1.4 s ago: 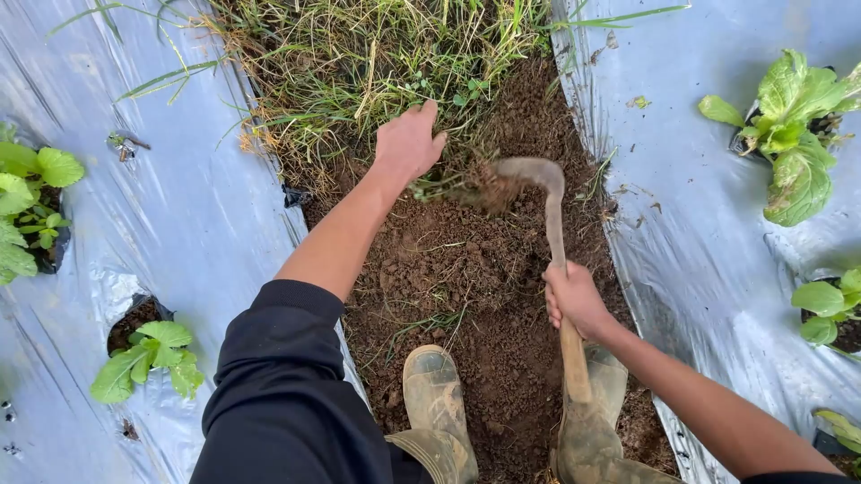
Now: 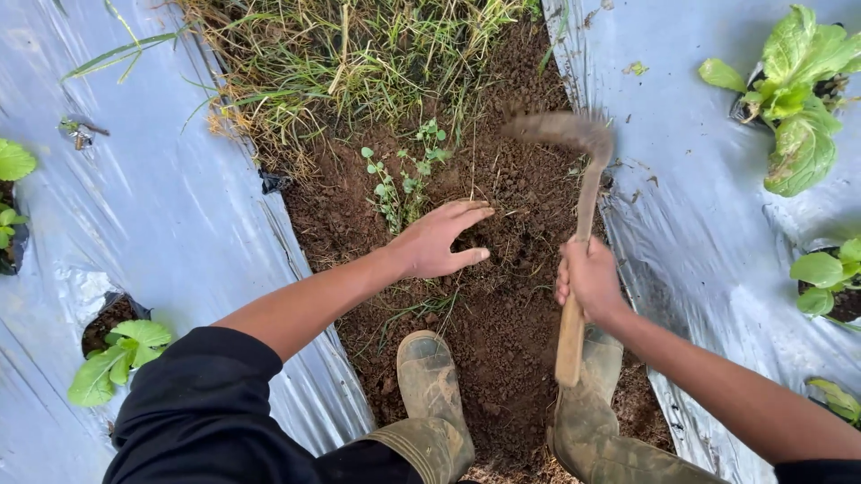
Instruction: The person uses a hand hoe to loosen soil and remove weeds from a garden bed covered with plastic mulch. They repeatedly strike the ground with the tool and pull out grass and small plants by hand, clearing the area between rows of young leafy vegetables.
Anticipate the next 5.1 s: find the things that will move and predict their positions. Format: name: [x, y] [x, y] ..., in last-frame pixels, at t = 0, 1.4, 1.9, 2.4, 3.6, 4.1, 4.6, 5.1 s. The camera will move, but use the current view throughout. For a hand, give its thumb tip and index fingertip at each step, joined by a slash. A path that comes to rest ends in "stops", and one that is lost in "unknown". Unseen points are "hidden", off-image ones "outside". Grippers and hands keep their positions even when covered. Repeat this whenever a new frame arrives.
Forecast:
curved hand hoe with wooden handle: [584, 226] [541, 182] [581, 216] [545, 184] [528, 176] [522, 208] [532, 192] [572, 186]
small round-leaved weed clump: [404, 177] [444, 192] [433, 183] stops
left hand: [489, 254]/[490, 214] [493, 254]/[495, 207] [469, 144]/[449, 116] [447, 121]/[447, 116] [449, 124]/[447, 130] [446, 122]/[443, 136] [438, 128]/[438, 124] [423, 127]/[422, 140]
right hand: [564, 247]/[558, 253] [519, 208]/[520, 214] [571, 231]/[565, 240] [529, 197]/[521, 210] [508, 194]/[507, 202] [512, 220]/[502, 234] [517, 209]/[511, 220] [553, 204]/[540, 213]

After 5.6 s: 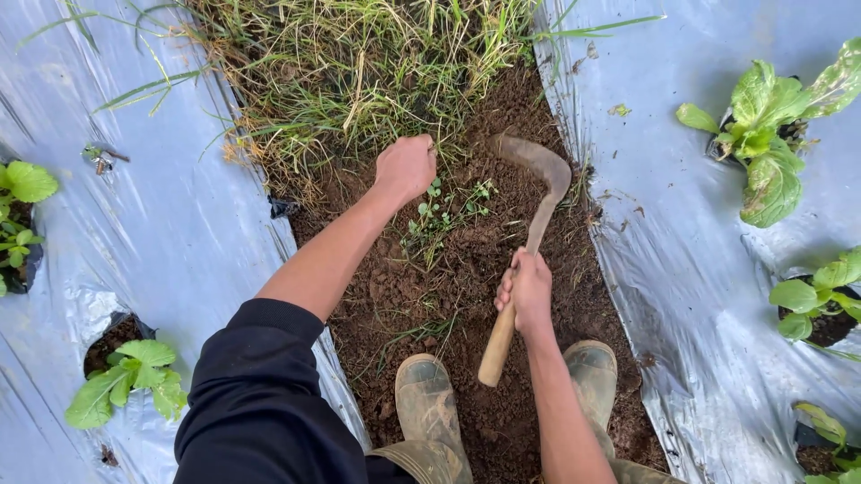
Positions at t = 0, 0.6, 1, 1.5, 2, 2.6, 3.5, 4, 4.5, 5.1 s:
curved hand hoe with wooden handle: [534, 239] [531, 213] [527, 227] [521, 230] [519, 237] [569, 212] [632, 251] [668, 231] [686, 224] [561, 190]
small round-leaved weed clump: [445, 212] [445, 212] [445, 212] [445, 212] [445, 212] [496, 219] [466, 231] stops
left hand: [429, 155]/[427, 166] [429, 153]/[425, 167] [429, 158]/[423, 169] [429, 155]/[423, 167] [427, 155]/[420, 146] [476, 230]/[483, 212] [483, 216]/[476, 191] [571, 249]/[585, 223] [540, 190]/[538, 188] [477, 174]/[481, 144]
right hand: [519, 253]/[511, 263] [521, 225]/[512, 239] [517, 238]/[507, 252] [514, 238]/[503, 252] [513, 245]/[503, 261] [559, 225]/[545, 238] [625, 266]/[620, 293] [658, 244]/[649, 259] [672, 238]/[662, 248] [555, 200]/[543, 209]

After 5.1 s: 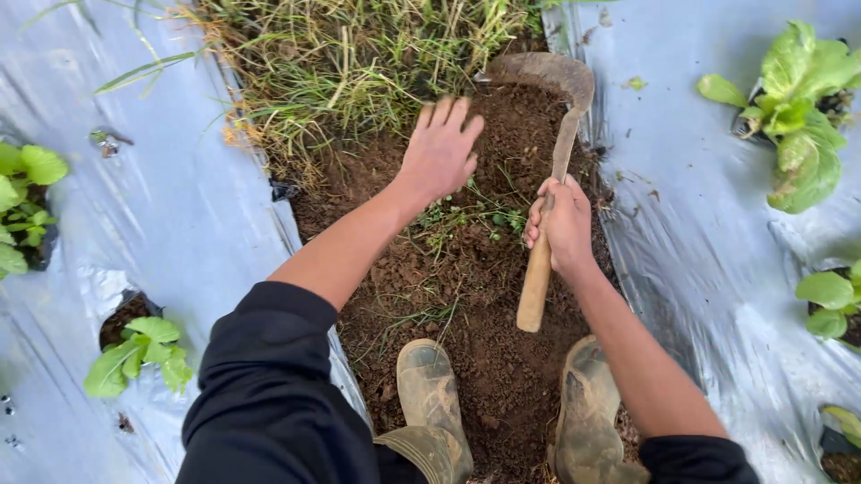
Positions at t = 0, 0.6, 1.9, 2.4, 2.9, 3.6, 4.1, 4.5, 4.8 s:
curved hand hoe with wooden handle: [558, 172] [533, 193] [566, 159] [530, 192] [577, 175] [562, 170] [554, 168] [554, 223] [559, 186]
small round-leaved weed clump: [468, 219] [468, 219] [468, 219] [468, 219] [506, 220] [437, 224] stops
left hand: [474, 157]/[479, 125] [444, 175]/[451, 140] [427, 166]/[421, 129] [426, 158]/[419, 125] [471, 210]/[469, 189] [474, 215]/[475, 197] [473, 213]/[473, 200] [442, 187]/[432, 159] [466, 220]/[463, 190]
right hand: [553, 184]/[540, 193] [527, 205]/[516, 217] [559, 169]/[548, 186] [528, 201]/[518, 219] [571, 189]/[559, 205] [558, 181]/[548, 198] [549, 178]/[544, 198] [554, 236]/[549, 244] [553, 197]/[547, 206]

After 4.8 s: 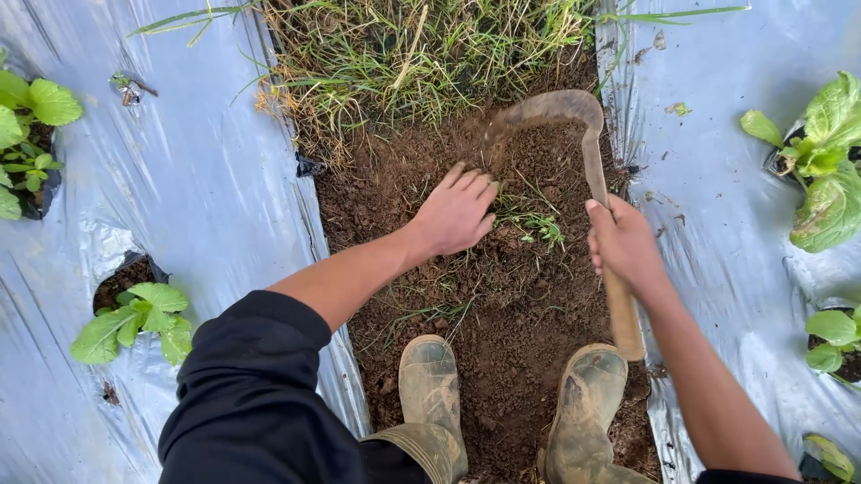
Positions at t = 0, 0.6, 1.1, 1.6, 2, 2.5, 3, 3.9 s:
curved hand hoe with wooden handle: [599, 198] [538, 181] [537, 195] [544, 180] [538, 178] [548, 173] [533, 187] [564, 155]
left hand: [498, 219]/[495, 189] [444, 156]/[439, 107] [436, 151]/[428, 113] [428, 151]/[418, 121] [426, 150]/[416, 119] [416, 147]/[419, 117] [411, 130]/[416, 103] [386, 127]/[407, 93]
right hand: [592, 208]/[582, 216] [528, 190]/[519, 191] [528, 203]/[519, 205] [536, 189]/[521, 200] [531, 186]/[516, 195] [540, 181]/[524, 190] [526, 193]/[521, 210] [551, 168]/[542, 184]

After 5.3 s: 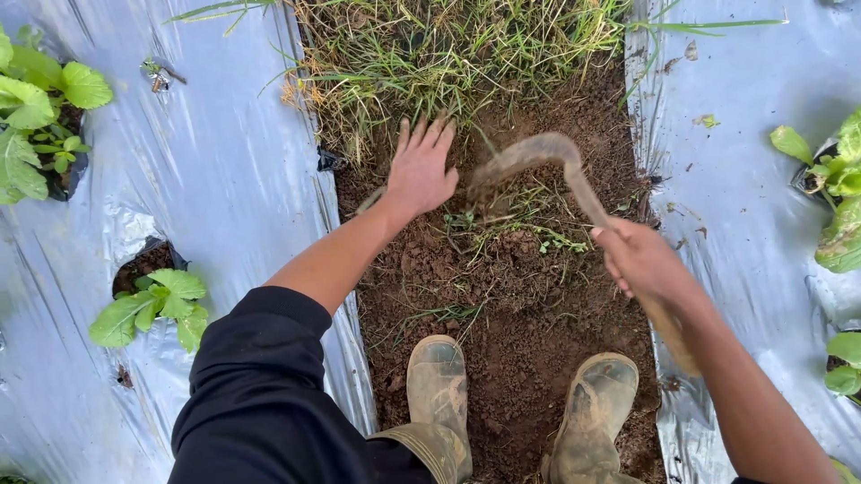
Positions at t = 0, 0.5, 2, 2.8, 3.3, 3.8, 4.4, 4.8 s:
curved hand hoe with wooden handle: [600, 221] [566, 181] [642, 171] [609, 176] [590, 161] [573, 206] [612, 199] [633, 182]
left hand: [456, 170]/[455, 126] [423, 147]/[432, 117] [489, 143]/[494, 100] [462, 137]/[464, 90] [458, 138]/[459, 95] [461, 134]/[458, 92] [507, 121]/[496, 119] [513, 155]/[500, 142]
right hand: [600, 233]/[593, 228] [558, 191]/[546, 205] [625, 183]/[619, 196] [596, 184]/[591, 201] [577, 169]/[568, 180] [567, 217]/[563, 234] [603, 204]/[601, 227] [621, 185]/[610, 211]

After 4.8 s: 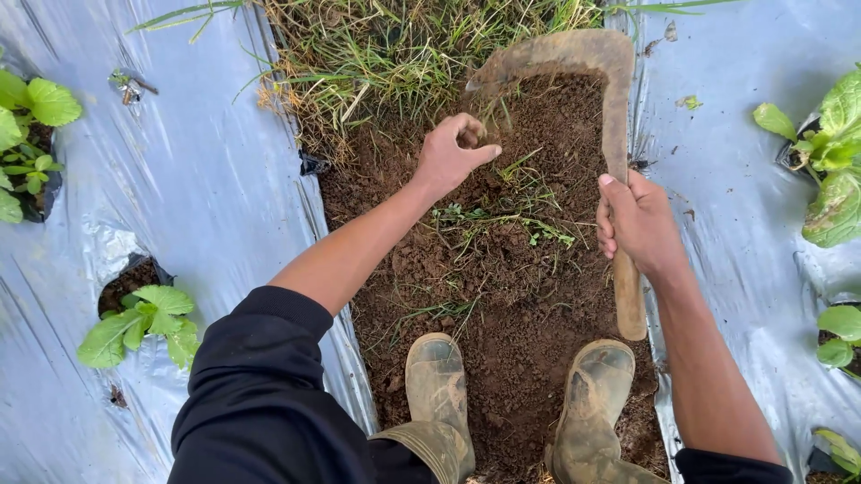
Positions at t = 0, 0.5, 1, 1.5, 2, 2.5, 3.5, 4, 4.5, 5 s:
curved hand hoe with wooden handle: [616, 172] [602, 185] [593, 188] [616, 148] [605, 108] [604, 134] [562, 153] [566, 128] [545, 158] [604, 153]
left hand: [496, 150]/[482, 138] [478, 108]/[475, 108] [478, 103]/[486, 80] [486, 82]/[494, 81] [470, 68]/[456, 80] [459, 148]/[455, 140] [452, 165]/[431, 162] [433, 126]/[436, 135] [437, 132]/[440, 144] [481, 197]/[470, 208]
right hand: [604, 176]/[595, 202] [586, 189]/[597, 215] [580, 194]/[592, 223] [600, 156]/[628, 179] [593, 120]/[622, 139] [596, 146]/[598, 168] [558, 163]/[557, 185] [560, 138]/[556, 160] [544, 168]/[540, 188] [599, 165]/[588, 184]

